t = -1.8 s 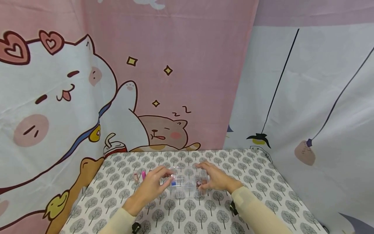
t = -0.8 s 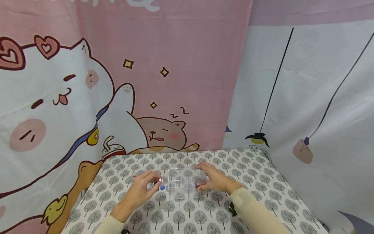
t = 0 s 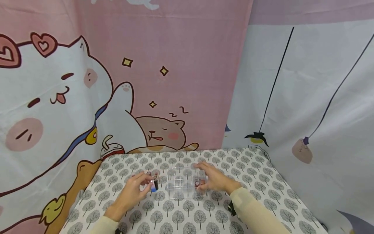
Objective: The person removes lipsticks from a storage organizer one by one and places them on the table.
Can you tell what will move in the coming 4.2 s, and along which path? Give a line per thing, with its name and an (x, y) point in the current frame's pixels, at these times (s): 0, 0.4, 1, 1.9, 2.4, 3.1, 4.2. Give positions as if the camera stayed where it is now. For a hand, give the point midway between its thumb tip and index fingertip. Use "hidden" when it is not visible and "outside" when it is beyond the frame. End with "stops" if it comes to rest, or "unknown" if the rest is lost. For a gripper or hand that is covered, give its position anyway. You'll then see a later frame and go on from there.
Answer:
left hand: (156, 184) (153, 183) (153, 182) (153, 178) (162, 174) (181, 176) (197, 182)

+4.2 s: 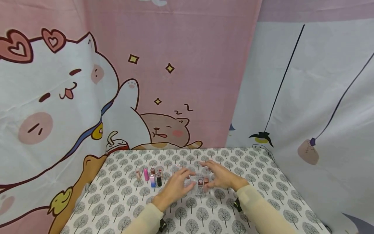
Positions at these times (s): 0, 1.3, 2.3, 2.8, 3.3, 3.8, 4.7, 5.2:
dark red lipstick with clear cap: (200, 183) (200, 183) (200, 183) (199, 182) (197, 180) (195, 178) (187, 176) (181, 177)
left hand: (200, 180) (206, 182) (206, 182) (206, 181) (205, 179) (204, 177) (196, 175) (189, 176)

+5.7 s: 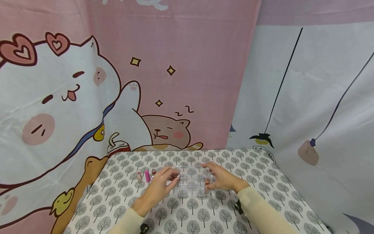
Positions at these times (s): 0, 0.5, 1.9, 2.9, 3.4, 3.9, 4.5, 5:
dark red lipstick with clear cap: (175, 178) (168, 180) (149, 183) (146, 181) stops
left hand: (183, 178) (176, 178) (157, 182) (152, 180) (151, 179) (150, 178) (155, 175) (164, 176)

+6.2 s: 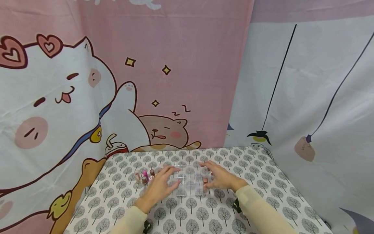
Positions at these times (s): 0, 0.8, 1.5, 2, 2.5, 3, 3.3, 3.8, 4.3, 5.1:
left hand: (184, 177) (199, 178) (207, 179) (209, 180) (210, 182) (210, 182) (210, 181) (209, 180) (207, 178) (202, 177)

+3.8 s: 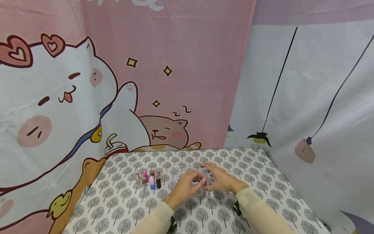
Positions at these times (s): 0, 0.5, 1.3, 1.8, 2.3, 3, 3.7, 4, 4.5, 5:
rose-brown lipstick with shiny top: (205, 183) (203, 182) (199, 180) (193, 179) (188, 179) (179, 181) (172, 181) (169, 182) (164, 183) (158, 185)
left hand: (209, 181) (207, 179) (202, 177) (198, 176) (192, 176) (182, 178) (175, 178) (172, 178) (167, 180) (162, 182)

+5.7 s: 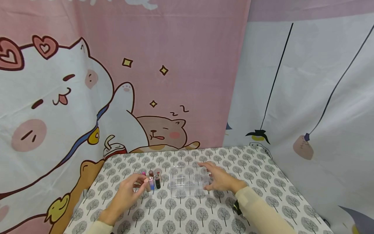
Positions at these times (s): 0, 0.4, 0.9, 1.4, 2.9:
rose-brown lipstick with shiny top: (147, 185) (144, 186) (139, 188) (135, 187) (135, 184)
left hand: (150, 182) (147, 182) (142, 183) (138, 182) (136, 178)

